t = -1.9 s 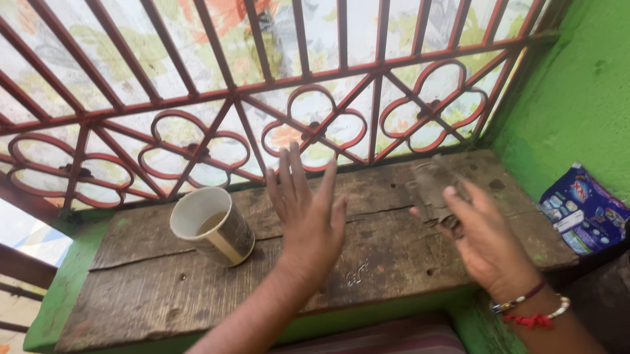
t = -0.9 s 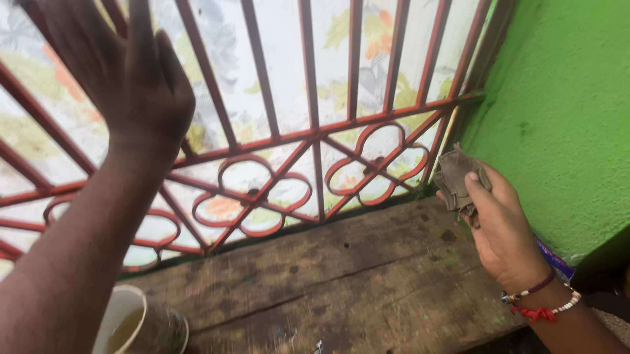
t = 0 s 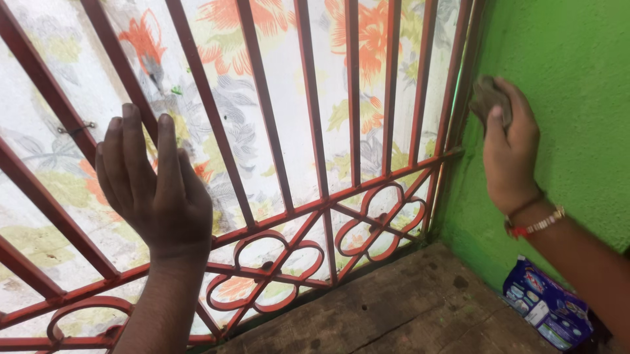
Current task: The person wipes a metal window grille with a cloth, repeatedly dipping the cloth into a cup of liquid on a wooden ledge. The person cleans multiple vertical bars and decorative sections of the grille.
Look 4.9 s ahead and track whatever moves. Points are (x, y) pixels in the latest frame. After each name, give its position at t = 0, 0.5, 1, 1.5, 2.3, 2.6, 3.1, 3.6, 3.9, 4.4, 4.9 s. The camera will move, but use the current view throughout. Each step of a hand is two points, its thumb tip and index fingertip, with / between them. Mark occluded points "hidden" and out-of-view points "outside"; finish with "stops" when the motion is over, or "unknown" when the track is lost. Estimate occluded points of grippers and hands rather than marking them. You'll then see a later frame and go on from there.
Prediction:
folded gray-brown cloth: (488, 101) (464, 62) (443, 26) (447, 16) (455, 96) (447, 2) (439, 55) (431, 122) (437, 111) (433, 124) (460, 43)
right hand: (495, 107)/(496, 80) (446, 47)/outside (442, 56)/(450, 6) (442, 35)/outside (450, 107)/(475, 67) (443, 17)/outside (439, 67)/(468, 26) (427, 133)/(453, 96) (441, 119)/(450, 84) (427, 132)/(454, 95) (462, 53)/(490, 9)

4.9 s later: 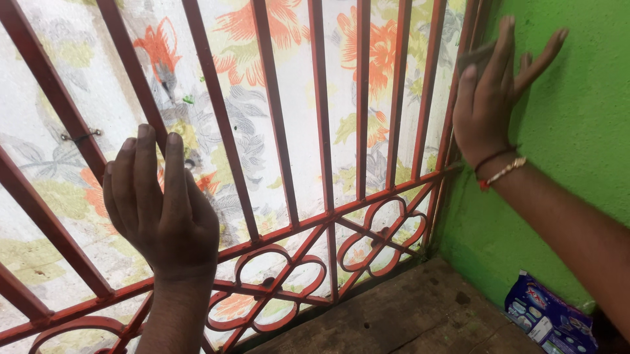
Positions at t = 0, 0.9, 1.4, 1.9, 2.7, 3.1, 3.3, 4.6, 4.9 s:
folded gray-brown cloth: (474, 59) (444, 120) (479, 66) (452, 68) (468, 78) (427, 16) (427, 39) (439, 48) (418, 94)
right hand: (475, 69)/(507, 26) (440, 131)/(468, 94) (479, 74)/(505, 40) (448, 84)/(482, 45) (470, 81)/(495, 46) (427, 29)/outside (424, 54)/(459, 14) (429, 58)/(459, 27) (414, 105)/(442, 67)

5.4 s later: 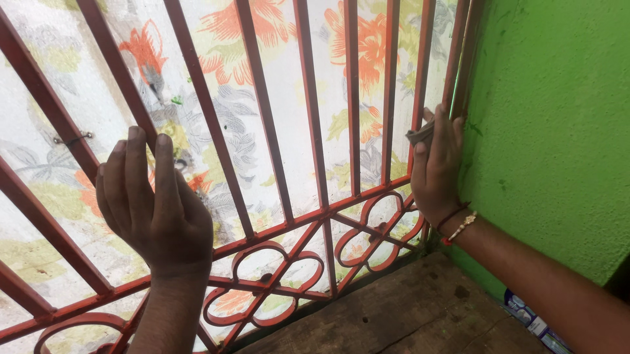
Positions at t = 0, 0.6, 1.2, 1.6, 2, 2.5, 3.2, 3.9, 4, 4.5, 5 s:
folded gray-brown cloth: (420, 136) (421, 36) (409, 141) (453, 47) (418, 45) (408, 143) (386, 13) (378, 128) (378, 146) (409, 86) (383, 43)
right hand: (423, 140)/(439, 102) (418, 51)/(446, 9) (409, 150)/(429, 114) (453, 60)/(483, 17) (417, 57)/(445, 14) (406, 152)/(427, 116) (400, 27)/outside (376, 140)/(399, 102) (376, 157)/(396, 120) (414, 96)/(437, 49) (383, 62)/(411, 13)

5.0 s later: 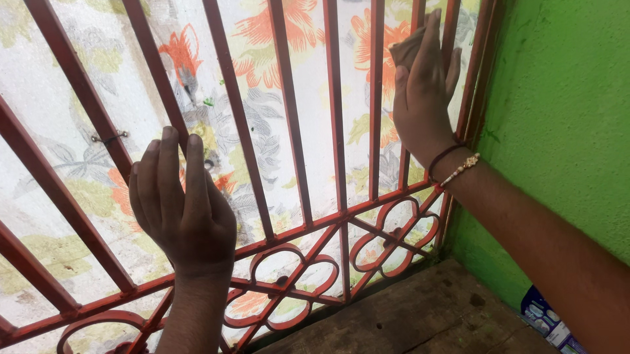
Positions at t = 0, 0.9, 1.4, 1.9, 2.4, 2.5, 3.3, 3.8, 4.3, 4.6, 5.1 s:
folded gray-brown cloth: (406, 51) (437, 68) (403, 66) (397, 161) (402, 34) (402, 36) (403, 173) (364, 39) (361, 144) (368, 177) (366, 40)
right hand: (405, 69)/(436, 22) (438, 80)/(480, 33) (401, 81)/(429, 32) (398, 170)/(413, 134) (413, 47)/(440, 1) (406, 53)/(430, 7) (403, 180)/(419, 140) (363, 60)/outside (358, 161)/(378, 118) (374, 185)/(380, 146) (370, 56)/(384, 7)

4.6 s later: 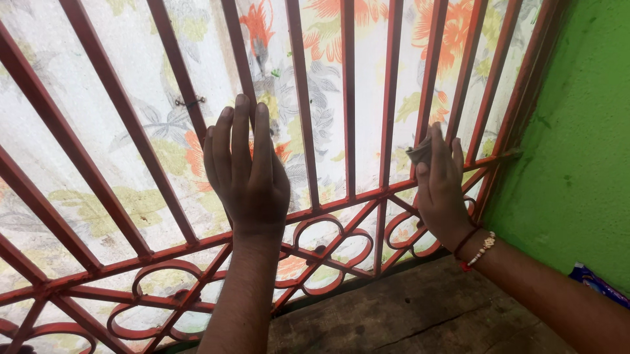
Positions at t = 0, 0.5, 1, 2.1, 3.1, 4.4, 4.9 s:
folded gray-brown cloth: (419, 154) (436, 12) (416, 119) (417, 99) (424, 71) (377, 128) (419, 91)
right hand: (424, 163)/(436, 124) (437, 29)/outside (412, 136)/(436, 92) (414, 113)/(441, 67) (422, 88)/(451, 37) (378, 145)/(398, 99) (422, 103)/(455, 51)

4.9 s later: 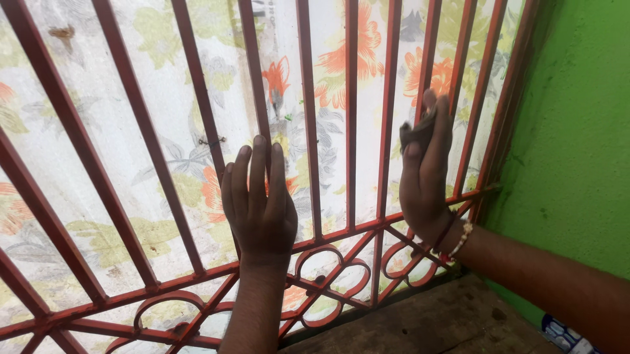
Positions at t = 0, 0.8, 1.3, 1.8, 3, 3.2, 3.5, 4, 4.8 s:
folded gray-brown cloth: (415, 134) (372, 196) (405, 73) (374, 149) (340, 120) (339, 178) (360, 206) (340, 133) (364, 136)
right hand: (418, 144)/(444, 104) (375, 207)/(385, 171) (403, 85)/(429, 43) (376, 162)/(393, 121) (343, 138)/(359, 91) (340, 191)/(353, 154) (360, 216)/(371, 179) (343, 148)/(361, 108) (366, 149)/(377, 107)

